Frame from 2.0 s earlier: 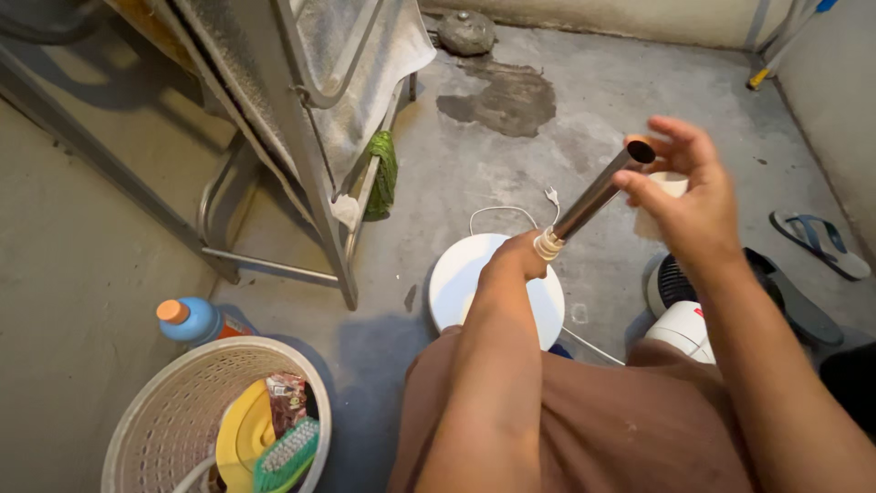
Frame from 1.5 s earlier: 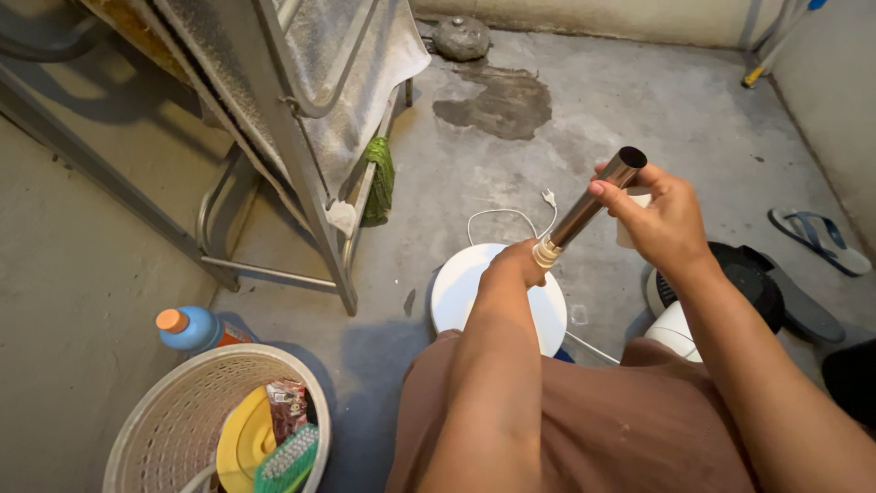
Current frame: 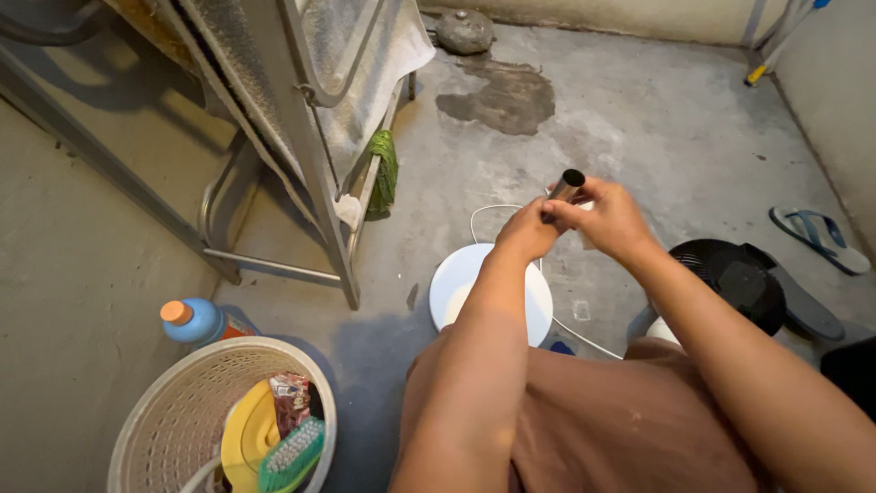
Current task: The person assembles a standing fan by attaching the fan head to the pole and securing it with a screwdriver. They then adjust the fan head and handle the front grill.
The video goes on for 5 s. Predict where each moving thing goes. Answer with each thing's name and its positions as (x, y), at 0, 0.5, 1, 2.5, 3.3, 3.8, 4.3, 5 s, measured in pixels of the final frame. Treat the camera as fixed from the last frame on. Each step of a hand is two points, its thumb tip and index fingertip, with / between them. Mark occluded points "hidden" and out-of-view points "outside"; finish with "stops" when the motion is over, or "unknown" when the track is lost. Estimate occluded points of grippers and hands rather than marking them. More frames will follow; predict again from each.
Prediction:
fan stand with metal pole and round white base: (530, 263) (530, 253) (526, 259) (519, 261) (567, 243) (581, 244) (581, 245) (572, 252)
white plastic locking collar: (583, 204) (641, 176) (567, 186) (548, 211) (553, 208) (560, 217) stops
white and black fan head: (709, 297) (709, 297) (709, 297) (709, 297) (709, 297) (729, 314) (724, 309) (718, 303)
left hand: (574, 218)/(561, 208) (566, 225)/(553, 218) (568, 233)/(554, 213) (565, 234)/(551, 208) (574, 226)/(560, 211) (581, 232)/(564, 219) (583, 236)/(566, 224) (589, 233)/(570, 214)
right hand: (549, 207)/(552, 194) (649, 155)/(657, 132) (547, 190)/(556, 155) (565, 204)/(564, 172) (728, 373)/(713, 386) (736, 325)/(740, 353) (714, 299)/(749, 326) (727, 318)/(745, 332)

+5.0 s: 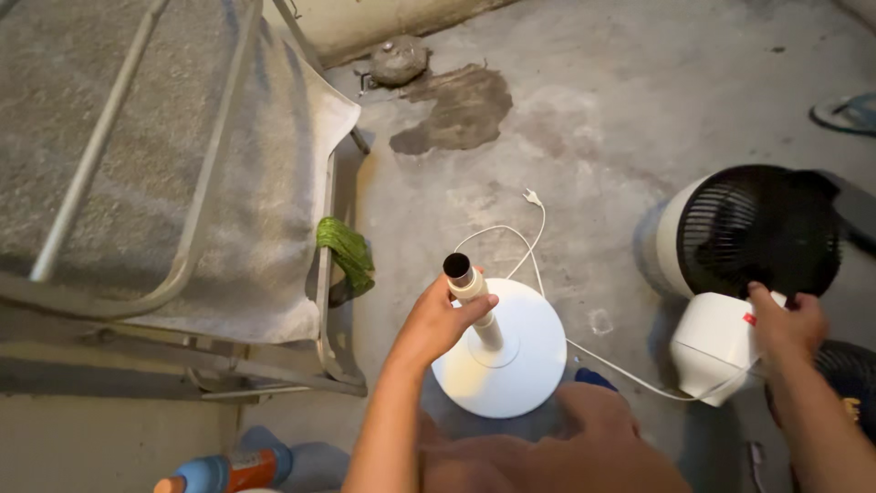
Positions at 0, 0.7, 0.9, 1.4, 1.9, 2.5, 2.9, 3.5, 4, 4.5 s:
fan stand with metal pole and round white base: (485, 323) (454, 360) (447, 370) (467, 382) (468, 391) (469, 394) (469, 389) (466, 395) stops
white plastic locking collar: (468, 286) (461, 290) (460, 299) (486, 320) (492, 331) (491, 336) (490, 334) (490, 336) (488, 326) hidden
white and black fan head: (742, 270) (775, 48) outside (601, 101) (623, 115) (513, 233) (496, 240) (505, 250) (502, 245) (499, 253)
left hand: (492, 300)/(478, 273) (480, 311)/(459, 281) (474, 325)/(467, 300) (498, 361)/(497, 326) (499, 377)/(494, 343) (495, 383)/(499, 336) (491, 380)/(498, 337) (493, 381)/(498, 353) (496, 371)/(499, 349) (499, 367)/(503, 339)
right hand: (755, 289)/(787, 297) outside outside/(787, 15) (776, 185)/(664, 78) (722, 128)/(640, 111) (525, 225)/(482, 196) (516, 234)/(477, 201) (536, 247)/(497, 208) (548, 250)/(509, 209) (551, 263)/(512, 214)

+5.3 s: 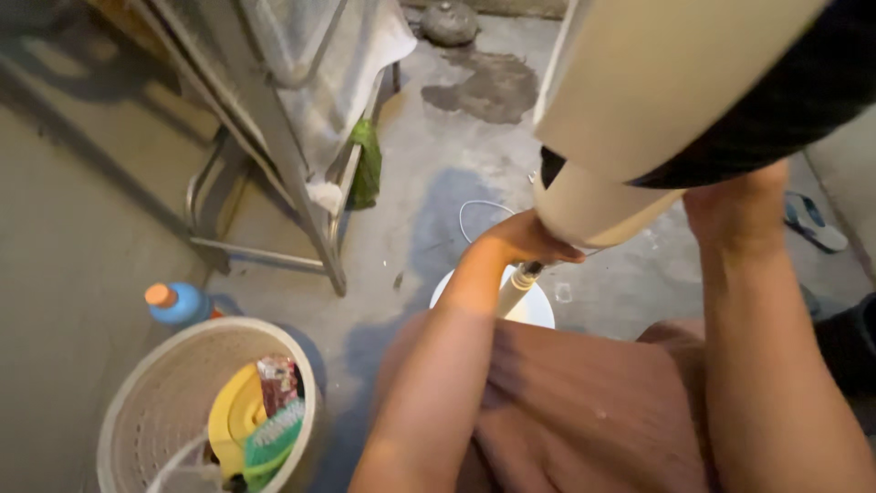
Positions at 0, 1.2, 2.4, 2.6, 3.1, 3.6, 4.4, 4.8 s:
fan stand with metal pole and round white base: (521, 281) (543, 277) (543, 277) (543, 277) (543, 277) (543, 277) (530, 291) (535, 290)
white and black fan head: (671, 116) (640, 46) (608, 51) (602, 67) (609, 93) (619, 120) (646, 153) (619, 163)
left hand: (579, 261)/(574, 236) (649, 219)/(612, 161) (661, 207)/(638, 167) (650, 209)/(635, 181) (650, 215)/(638, 180) (656, 211)/(644, 173) (653, 217)/(627, 154) (656, 221)/(631, 169)
right hand: (733, 113)/(716, 60) (754, 113)/(762, 56) (710, 139)/(713, 91) (696, 151)/(694, 97) (686, 157)/(686, 102) (665, 176)/(672, 125) (541, 287)/(569, 264) (542, 268)/(560, 254)

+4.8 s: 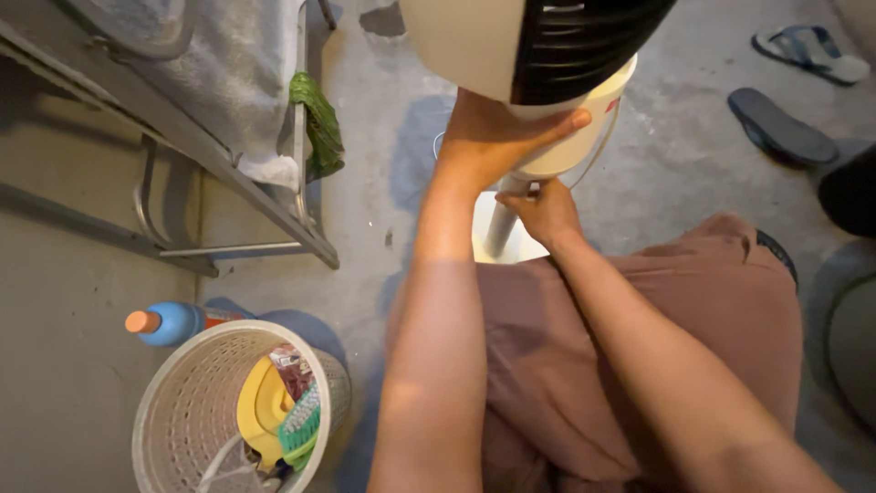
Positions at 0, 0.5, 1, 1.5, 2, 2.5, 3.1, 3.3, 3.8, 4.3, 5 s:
white and black fan head: (534, 62) (528, 81) (538, 88) (533, 96) (531, 98) (532, 99) (527, 94) (530, 92) (532, 93) (550, 91) (537, 93)
left hand: (587, 121)/(553, 65) (582, 123)/(549, 69) (580, 126)/(549, 71) (570, 142)/(549, 97) (566, 145)/(548, 98) (564, 150)/(544, 98) (558, 149)/(541, 111) (561, 150)/(546, 103) (560, 150)/(544, 104) (571, 144)/(544, 93) (560, 147)/(540, 112)
right hand: (501, 198)/(519, 178) (511, 192)/(520, 171) (514, 194)/(515, 177) (514, 197)/(513, 174) (498, 197)/(508, 177) (497, 197)/(508, 169) (488, 203)/(499, 180) (508, 195)/(510, 174) (502, 198)/(505, 176) (506, 195)/(509, 178) (502, 203)/(511, 185)

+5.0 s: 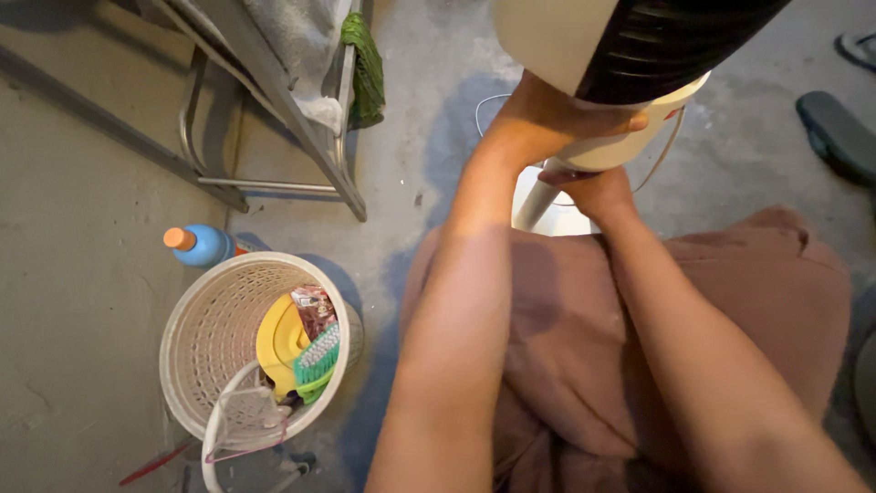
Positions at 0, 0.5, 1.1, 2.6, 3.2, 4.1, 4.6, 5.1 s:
fan stand with metal pole and round white base: (538, 200) (542, 194) (541, 199) (562, 189) (556, 190) (543, 193) stops
white and black fan head: (623, 59) (638, 48) outside outside outside outside outside outside
left hand: (636, 121)/(620, 81) (639, 123)/(623, 66) (640, 127)/(635, 79) (635, 137)/(619, 102) (633, 136)/(616, 98) (620, 134)/(601, 72) stops
right hand: (549, 178)/(562, 161) (552, 171)/(561, 148) (552, 172)/(562, 149) (568, 157)/(572, 138) (567, 161)/(569, 146) (563, 163)/(569, 148) stops

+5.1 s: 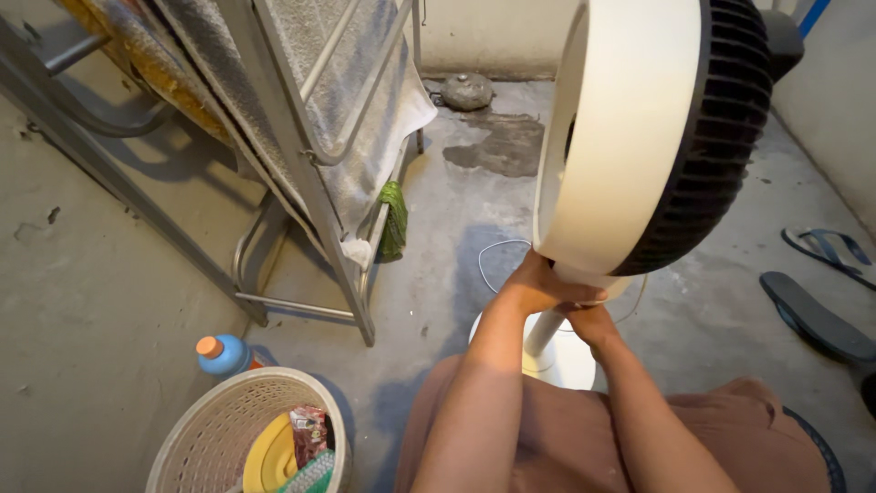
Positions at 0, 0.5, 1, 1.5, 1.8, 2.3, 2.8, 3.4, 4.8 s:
fan stand with metal pole and round white base: (543, 330) (543, 331) (544, 330) (542, 329) (546, 329) (545, 328) (544, 325) (557, 323) (559, 318)
white and black fan head: (653, 148) (662, 148) (667, 148) (666, 149) (671, 148) (660, 147) (656, 151) (636, 148) (653, 159)
left hand: (603, 296)/(584, 240) (607, 295)/(588, 230) (603, 295)/(582, 234) (604, 297)/(586, 236) (607, 293)/(591, 237) (607, 285)/(595, 235) (606, 284)/(593, 233) (609, 273)/(566, 214) (616, 288)/(570, 219)
right hand: (555, 304)/(560, 290) (555, 298)/(558, 286) (563, 302)/(570, 292) (560, 302)/(562, 289) (563, 301)/(565, 287) (565, 305)/(563, 297) (568, 301)/(570, 285) (574, 293)/(572, 275) (590, 283)/(586, 278)

